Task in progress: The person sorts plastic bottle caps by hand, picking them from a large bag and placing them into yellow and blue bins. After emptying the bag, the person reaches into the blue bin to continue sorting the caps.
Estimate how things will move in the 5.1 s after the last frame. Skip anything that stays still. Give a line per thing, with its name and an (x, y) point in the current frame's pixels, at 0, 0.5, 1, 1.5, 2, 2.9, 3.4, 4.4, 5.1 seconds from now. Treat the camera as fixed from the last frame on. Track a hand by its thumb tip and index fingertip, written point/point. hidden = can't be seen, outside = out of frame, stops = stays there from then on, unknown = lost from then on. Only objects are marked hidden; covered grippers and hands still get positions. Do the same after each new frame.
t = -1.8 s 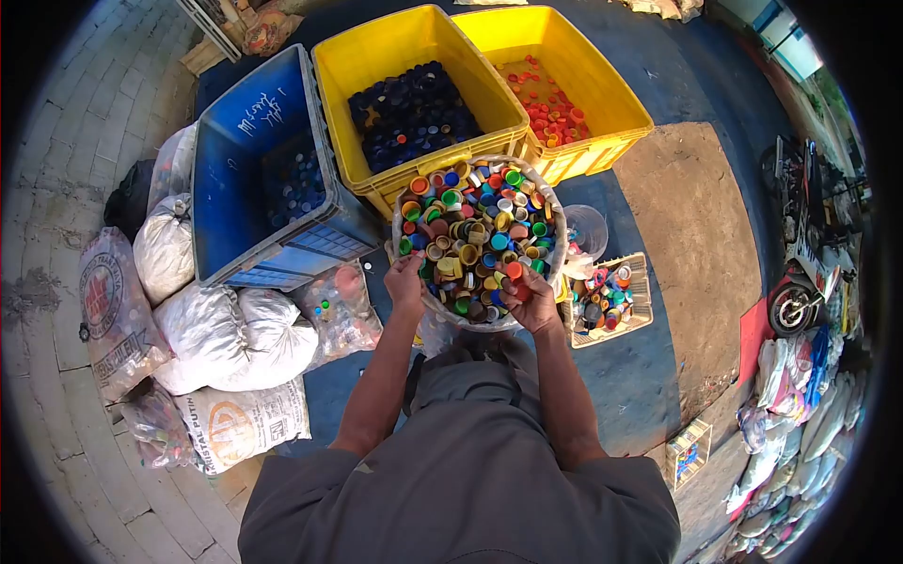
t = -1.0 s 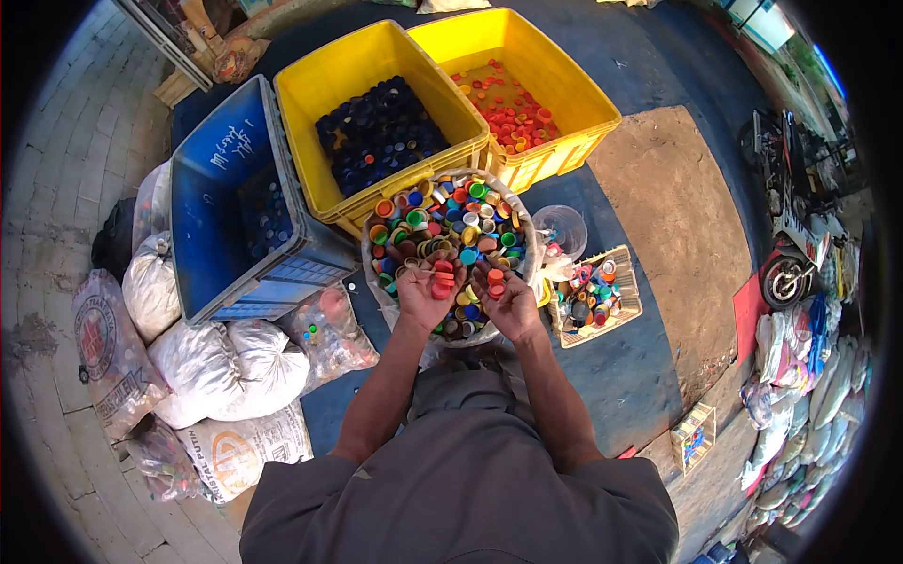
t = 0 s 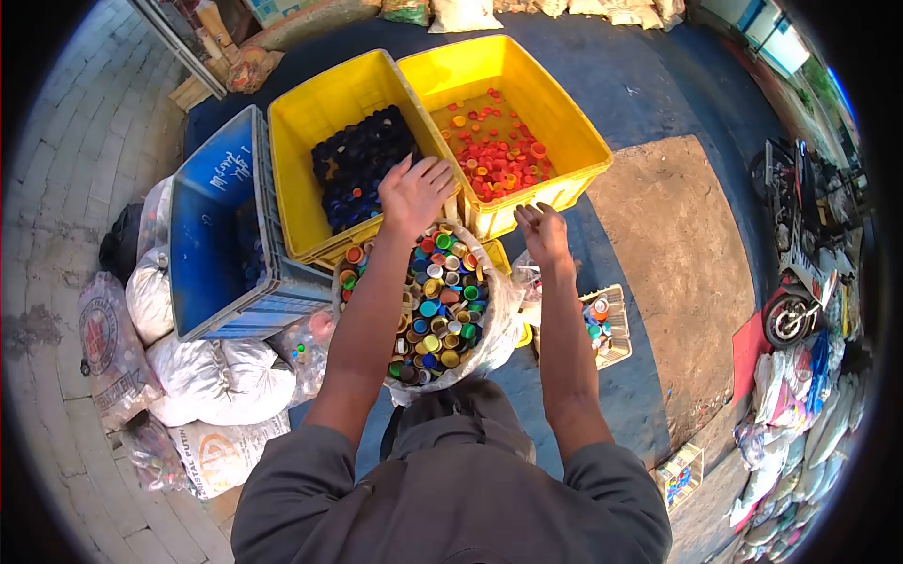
left hand: (404, 159)/(438, 158) (347, 343)/(348, 334) (377, 303)/(361, 298) (390, 323)/(360, 300) (377, 307)/(346, 289) (379, 298)/(360, 284) (375, 311)/(358, 298) (360, 306)/(346, 291) (369, 307)/(367, 297)
right hand: (533, 215)/(531, 203) (457, 290)/(463, 270) (427, 280)/(456, 263) (398, 341)/(403, 317) (433, 299)/(439, 283) (391, 306)/(399, 287) (429, 328)/(426, 317) (386, 382)/(383, 370) (423, 315)/(422, 301)

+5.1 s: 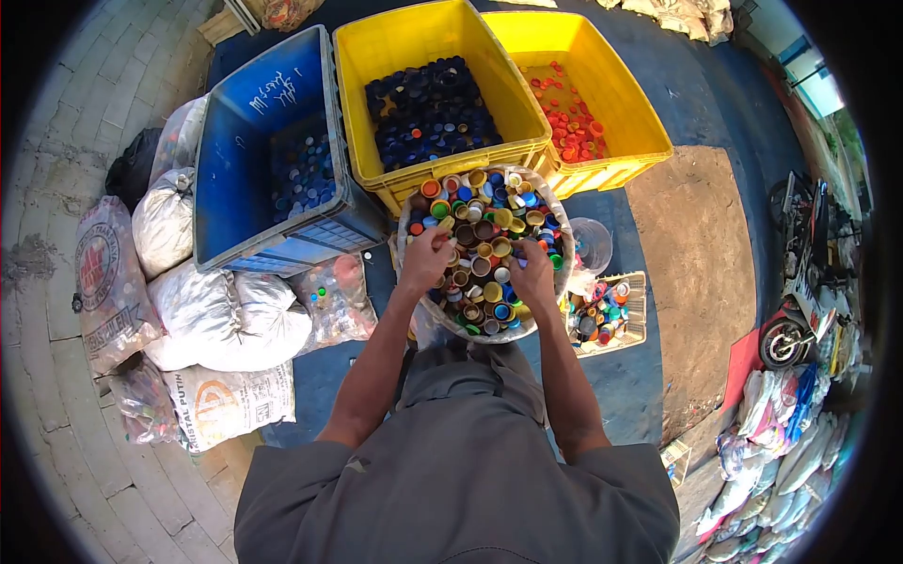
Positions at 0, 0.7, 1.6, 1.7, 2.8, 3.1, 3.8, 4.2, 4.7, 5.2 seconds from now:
left hand: (452, 244)/(448, 234) (445, 279)/(442, 262) (434, 230)/(444, 233) (439, 240)/(439, 236) (473, 281)/(468, 264) (467, 273)/(463, 259) (482, 261)/(475, 251) (475, 257)/(471, 253) (472, 256)/(473, 254) (473, 266)/(474, 262)
right hand: (511, 259)/(512, 244) (494, 265)/(485, 243) (445, 281)/(448, 258) (447, 297)/(445, 278) (496, 265)/(492, 249) (527, 227)/(527, 211) (519, 275)/(519, 260) (520, 277)/(522, 260) (485, 276)/(490, 250) (482, 284)/(491, 257)

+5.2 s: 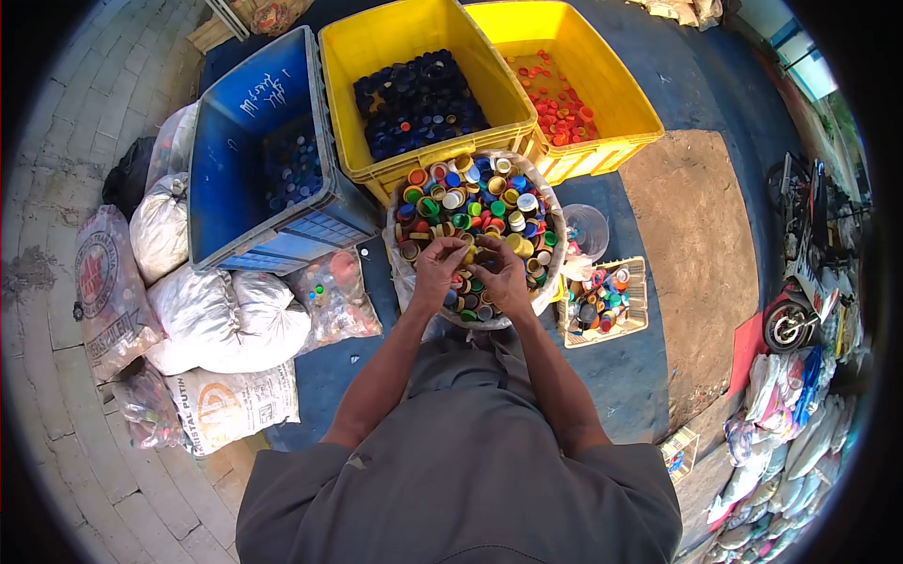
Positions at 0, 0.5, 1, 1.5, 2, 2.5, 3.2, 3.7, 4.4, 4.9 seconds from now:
red and yellow bottle caps: hidden hidden hidden hidden hidden hidden hidden (528, 247) (486, 223) (564, 254)
left hand: (462, 250)/(462, 246) (462, 249)/(464, 245) (453, 261)/(446, 245) (437, 264)/(434, 251) (417, 245)/(413, 227) (428, 226)/(415, 220) (465, 232)/(460, 219) (470, 226)/(471, 211) (452, 225)/(447, 232) (485, 222)/(487, 207)
right hand: (471, 268)/(479, 240) (482, 262)/(499, 238) (526, 240)/(524, 232) (540, 233)/(543, 236) (517, 241)/(521, 235) (498, 255)/(503, 248) (497, 244)/(501, 234) (531, 230)/(518, 234) (489, 222)/(500, 225) (571, 243)/(566, 239)

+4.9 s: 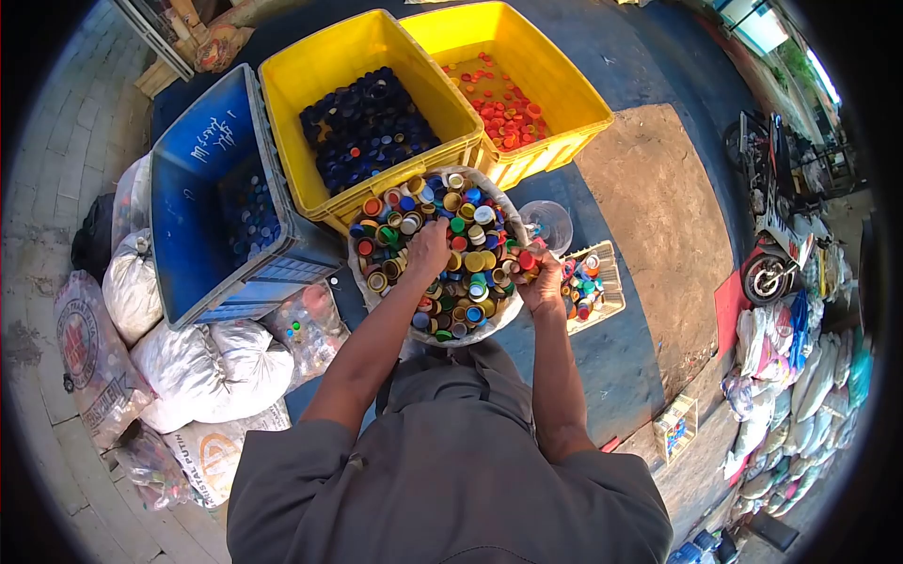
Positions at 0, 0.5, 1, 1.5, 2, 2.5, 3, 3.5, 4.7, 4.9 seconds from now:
few red bottle caps: hidden (430, 242) (467, 197) hidden hidden hidden hidden hidden hidden hidden
red and yellow bottle caps: (528, 262) (493, 253) (501, 211) hidden hidden hidden hidden hidden hidden hidden
handful of dark blue bottle caps: hidden hidden hidden hidden hidden hidden hidden (480, 257) (460, 237) (491, 282)
left hand: (445, 241)/(445, 226) (428, 233)/(437, 228) (464, 184)/(473, 180) (485, 84)/(487, 101) (363, 248)/(367, 247) (375, 286)/(381, 291) (399, 295)/(397, 292) (362, 231)/(347, 225) (414, 195)/(406, 187) (437, 184)/(437, 169)
right hand: (532, 251)/(527, 246) (504, 235)/(488, 227) (505, 221)/(497, 195) (546, 138)/(542, 129) (522, 254)/(524, 240) (448, 219)/(456, 211) (441, 219)/(456, 202) (489, 242)/(480, 236) (457, 240)/(452, 232) (497, 270)/(483, 262)

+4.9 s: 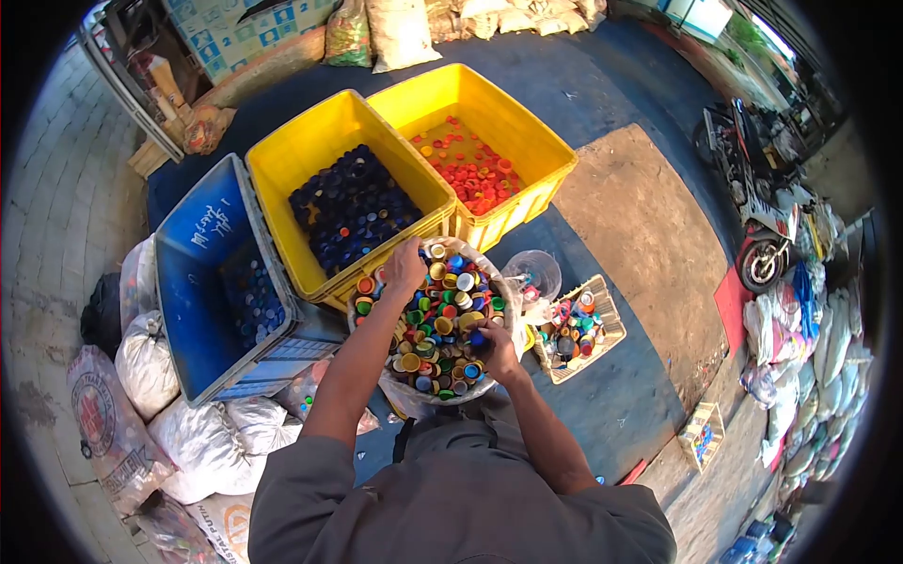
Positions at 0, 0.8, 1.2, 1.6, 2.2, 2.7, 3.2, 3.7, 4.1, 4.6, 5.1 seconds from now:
handful of dark blue bottle caps: hidden (391, 325) (380, 354) (329, 359) hidden hidden hidden hidden hidden hidden hidden
handful of dark blue bottle caps: (480, 340) (456, 292) (445, 270) (359, 339) hidden hidden hidden hidden hidden hidden hidden
blue and white bottle cap: hidden hidden hidden hidden hidden hidden hidden hidden hidden (428, 355) (407, 364)
left hand: (420, 258)/(417, 243) (388, 315)/(392, 310) (365, 345)/(377, 336) (317, 360)/(319, 340) (231, 338)/(235, 325) (422, 362)/(419, 349) (478, 355)/(464, 335) (464, 344)/(455, 334) (436, 351)/(440, 345) (435, 351)/(438, 346) (414, 357)/(417, 354)
right hand: (483, 328)/(471, 322) (465, 268)/(467, 268) (449, 274)/(448, 268) (370, 350)/(349, 325) (286, 327)/(286, 301) (487, 367)/(490, 353) (495, 354)/(499, 342) (485, 355)/(486, 340) (446, 365)/(442, 340) (443, 367)/(438, 345) (421, 371)/(419, 349)

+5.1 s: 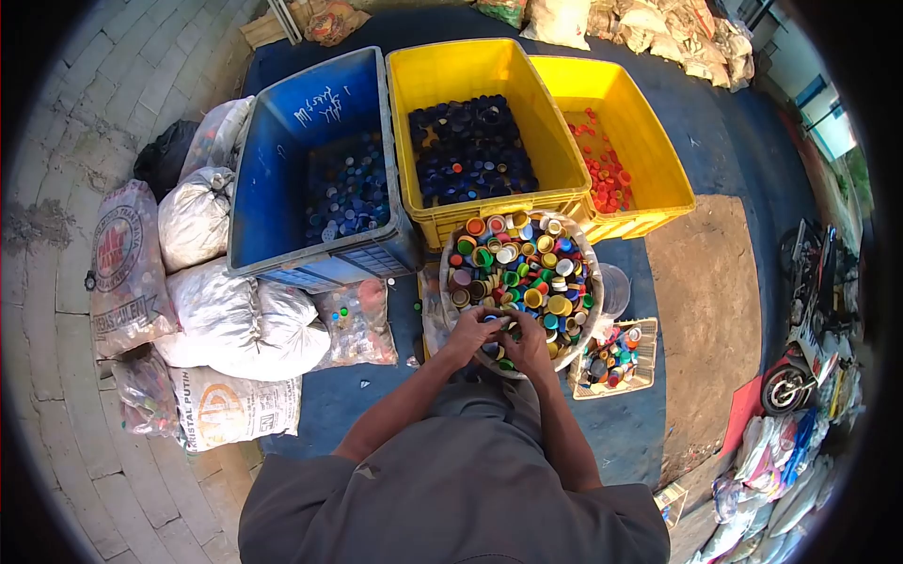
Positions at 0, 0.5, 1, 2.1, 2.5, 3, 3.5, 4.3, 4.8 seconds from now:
blue and white bottle cap: (491, 320) (485, 317) (507, 318) (431, 354) (291, 351) (295, 310) (304, 236) (309, 192) hidden
green bottle cap: hidden (504, 326) (540, 319) hidden hidden hidden hidden hidden hidden
left hand: (501, 317)/(503, 314) (495, 315)/(496, 314) (509, 318)/(514, 313) (421, 347)/(435, 343) (282, 348)/(294, 342) (289, 313)/(296, 304) (295, 238)/(305, 228) (307, 176)/(308, 180) (356, 220)/(353, 221)
right hand: (502, 333)/(510, 311) (502, 335)/(510, 317) (537, 330)/(549, 308) (429, 363)/(433, 335) (297, 360)/(295, 330) (339, 328)/(350, 303) (387, 294)/(393, 276) (323, 128)/(327, 123) (383, 220)/(389, 217)

